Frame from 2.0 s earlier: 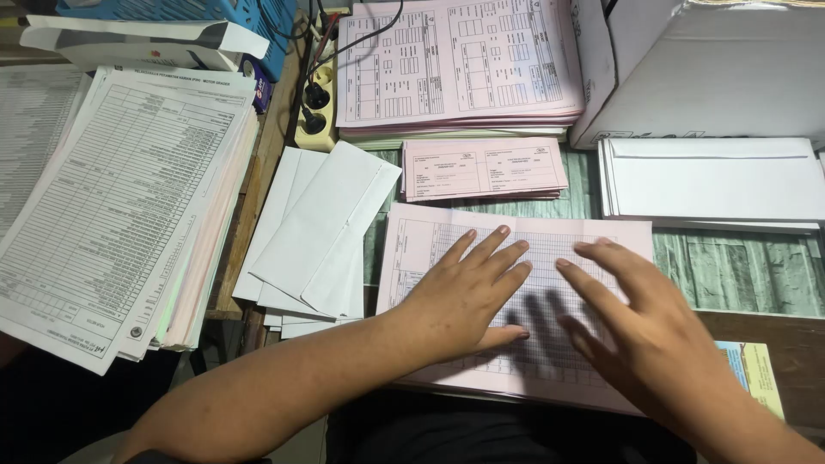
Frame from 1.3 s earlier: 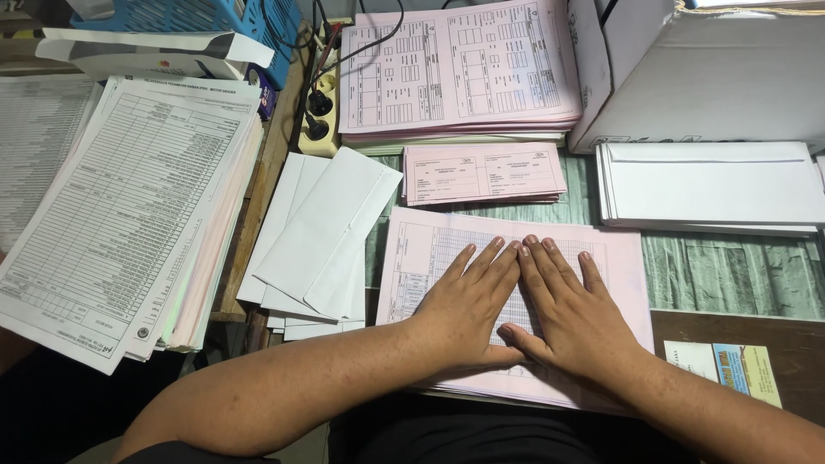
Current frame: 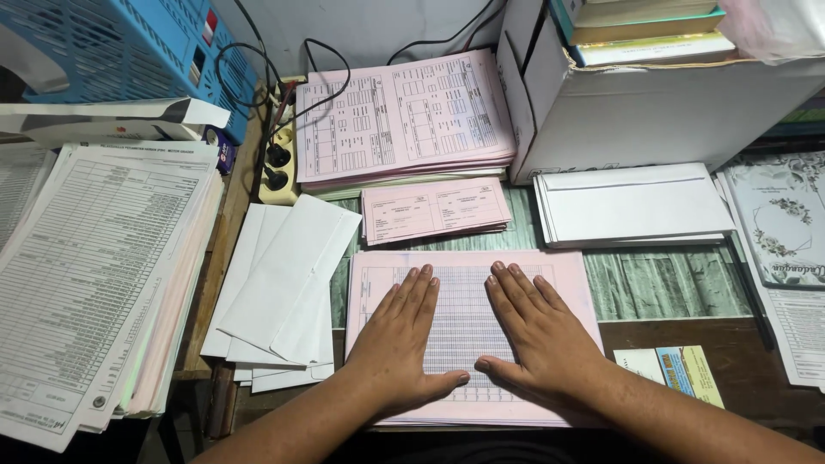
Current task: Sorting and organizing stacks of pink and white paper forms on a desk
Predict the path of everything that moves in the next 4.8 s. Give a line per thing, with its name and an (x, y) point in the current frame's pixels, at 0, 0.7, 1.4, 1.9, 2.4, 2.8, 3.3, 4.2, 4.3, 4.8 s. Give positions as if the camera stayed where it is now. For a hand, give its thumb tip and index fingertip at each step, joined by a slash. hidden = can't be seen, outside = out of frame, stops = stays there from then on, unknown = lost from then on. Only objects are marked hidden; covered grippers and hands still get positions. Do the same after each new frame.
left hand: (468, 375)/(438, 278) (448, 391)/(394, 278) (483, 379)/(474, 278) (435, 383)/(413, 275) (410, 420)/(412, 278) (430, 244)/(435, 224) (410, 231)/(430, 219) (412, 228)/(418, 220) stops
right hand: (477, 364)/(487, 281) (520, 366)/(525, 281) (485, 372)/(480, 289) (528, 373)/(523, 287) (552, 419)/(522, 280) (495, 320)/(486, 300) (500, 306)/(492, 298) (497, 303)/(488, 293) stops

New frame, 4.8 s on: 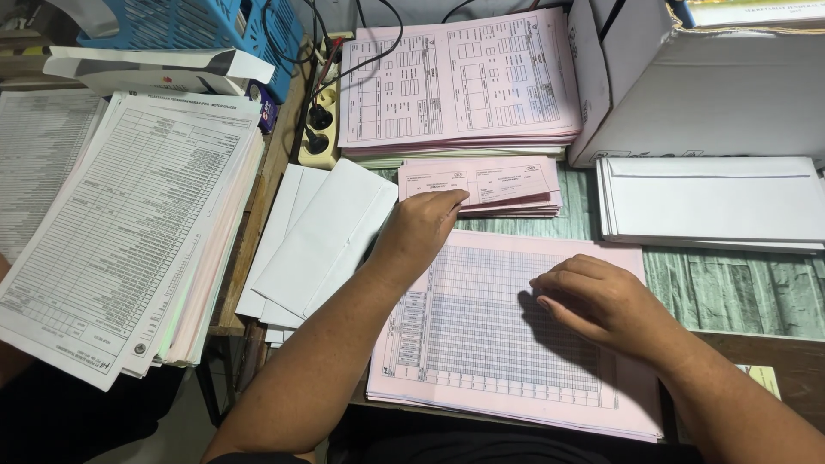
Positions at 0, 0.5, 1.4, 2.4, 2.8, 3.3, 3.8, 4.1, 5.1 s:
pink form with four slips: (476, 182) (477, 183) (550, 226) (605, 264) (606, 261) (588, 250) (567, 243) (569, 248) (518, 329)
left hand: (455, 207)/(466, 194) (457, 206)/(466, 193) (506, 249)/(512, 228) (540, 287)/(538, 259) (539, 282)/(537, 259) (524, 269)/(525, 256) (494, 254)/(489, 247) (514, 242)/(511, 236) (411, 306)/(397, 244)
right hand: (544, 300)/(533, 285) (546, 303)/(535, 285) (566, 251)/(617, 192) (561, 263)/(569, 233) (579, 276)/(578, 239) (616, 280)/(586, 224) (607, 266)/(597, 244) (630, 253)/(607, 245) (629, 334)/(640, 308)

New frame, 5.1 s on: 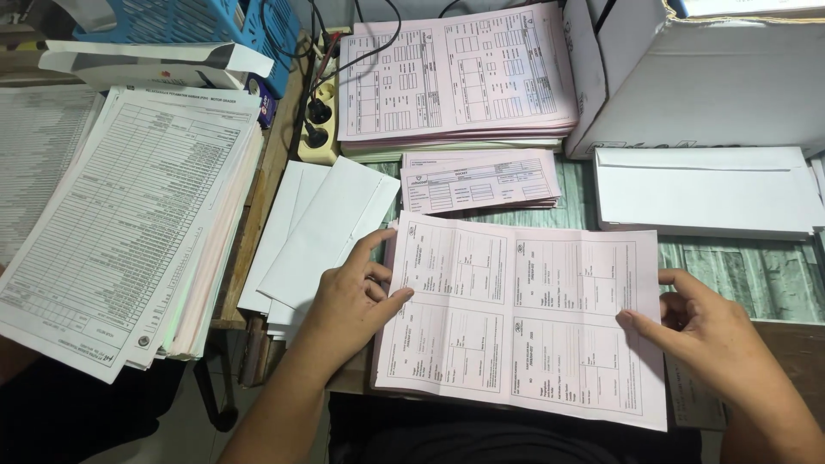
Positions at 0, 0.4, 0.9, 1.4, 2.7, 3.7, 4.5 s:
left hand: (411, 295)/(396, 234) (410, 288)/(385, 242) (525, 368)/(522, 278) (510, 362)/(492, 257) (481, 366)/(428, 275) (490, 336)/(444, 239) (484, 383)/(444, 286)
right hand: (624, 318)/(635, 293) (624, 314)/(672, 268) (507, 331)/(510, 259) (513, 350)/(532, 261) (563, 364)/(592, 281) (552, 328)/(582, 249) (544, 382)/(562, 298)

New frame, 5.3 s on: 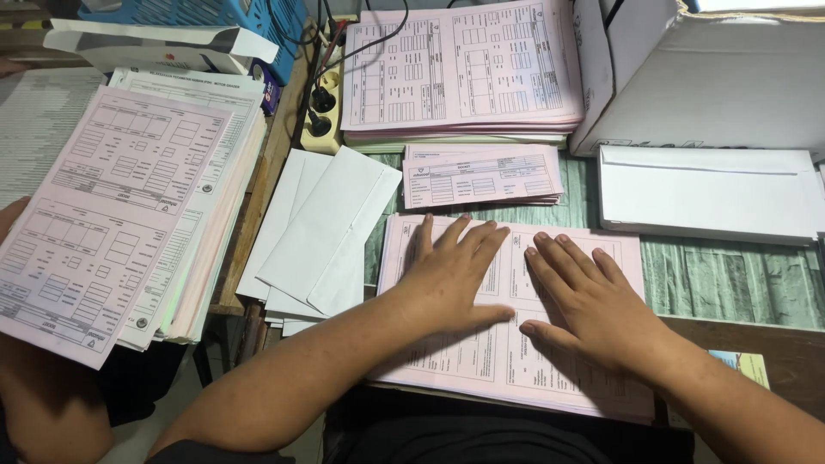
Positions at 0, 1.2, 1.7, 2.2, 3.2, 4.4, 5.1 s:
pink form with two receipt tables: (482, 175) (570, 209) (546, 202) (554, 185) (522, 303) (506, 309) (505, 310)
left hand: (514, 318)/(503, 230) (507, 235)/(495, 226) (483, 245)/(491, 248) (454, 212)/(439, 238) (405, 275)/(417, 249) (516, 375)/(526, 300) (510, 371)/(504, 273)
right hand: (523, 324)/(527, 253) (555, 274)/(553, 242) (587, 237)/(575, 213) (642, 211)/(648, 203) (637, 318)/(626, 279) (605, 319)/(598, 284) (501, 346)/(524, 269)

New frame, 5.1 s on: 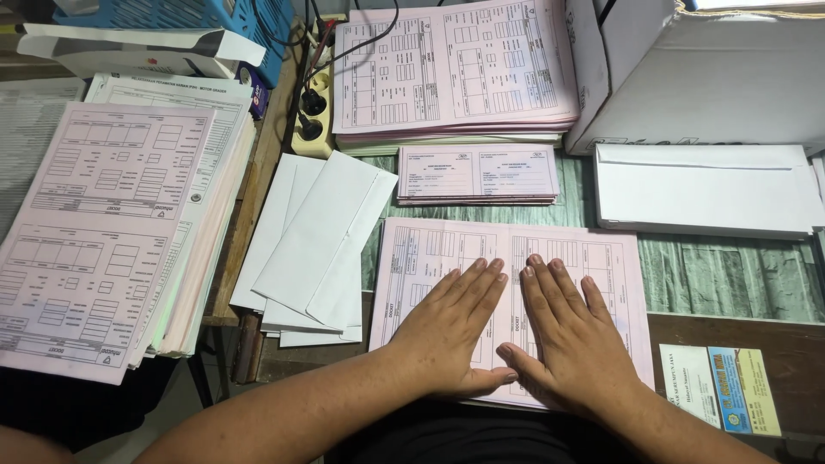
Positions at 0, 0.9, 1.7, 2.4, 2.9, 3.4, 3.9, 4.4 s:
pink form with four slips: (477, 171) (477, 171) (477, 171) (477, 171) (542, 167) (565, 211) (560, 225) (549, 227)
left hand: (515, 376)/(506, 276) (512, 356)/(448, 245) (494, 347)/(453, 237) (456, 204)/(468, 185) (472, 195)/(483, 183) (506, 240)/(493, 218) (497, 259)/(518, 215) (490, 270)/(508, 212)
right hand: (504, 349)/(526, 271) (543, 326)/(573, 267) (537, 323)/(560, 240) (538, 281)/(528, 265) (555, 246)/(545, 223) (561, 245)/(573, 225) (581, 246)/(564, 227) (569, 253)/(555, 229)

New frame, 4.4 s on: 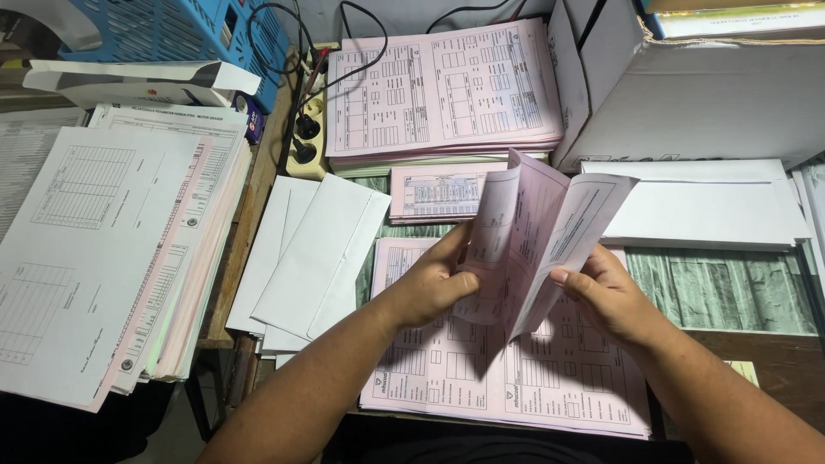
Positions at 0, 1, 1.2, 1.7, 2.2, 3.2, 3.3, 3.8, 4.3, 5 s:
pink form with four slips: (535, 247) (540, 222) (538, 221) (584, 196) (501, 328) (499, 326) (499, 329) stops
left hand: (478, 292)/(495, 233) (468, 249)/(477, 246) (465, 258)/(480, 237) (422, 208)/(428, 197) (405, 308)/(377, 237) (509, 379)/(509, 310) (513, 389)/(509, 311) (511, 387)/(504, 289) (474, 362)/(432, 271) (508, 381)/(465, 289)
right hand: (557, 272)/(542, 249) (599, 240)/(597, 204) (617, 228)/(625, 215) (724, 221)/(716, 218) (626, 332)/(626, 269) (525, 348)/(518, 302) (512, 353)/(507, 294) (501, 366)/(515, 284) (548, 361)/(568, 280) (509, 372)/(523, 299)

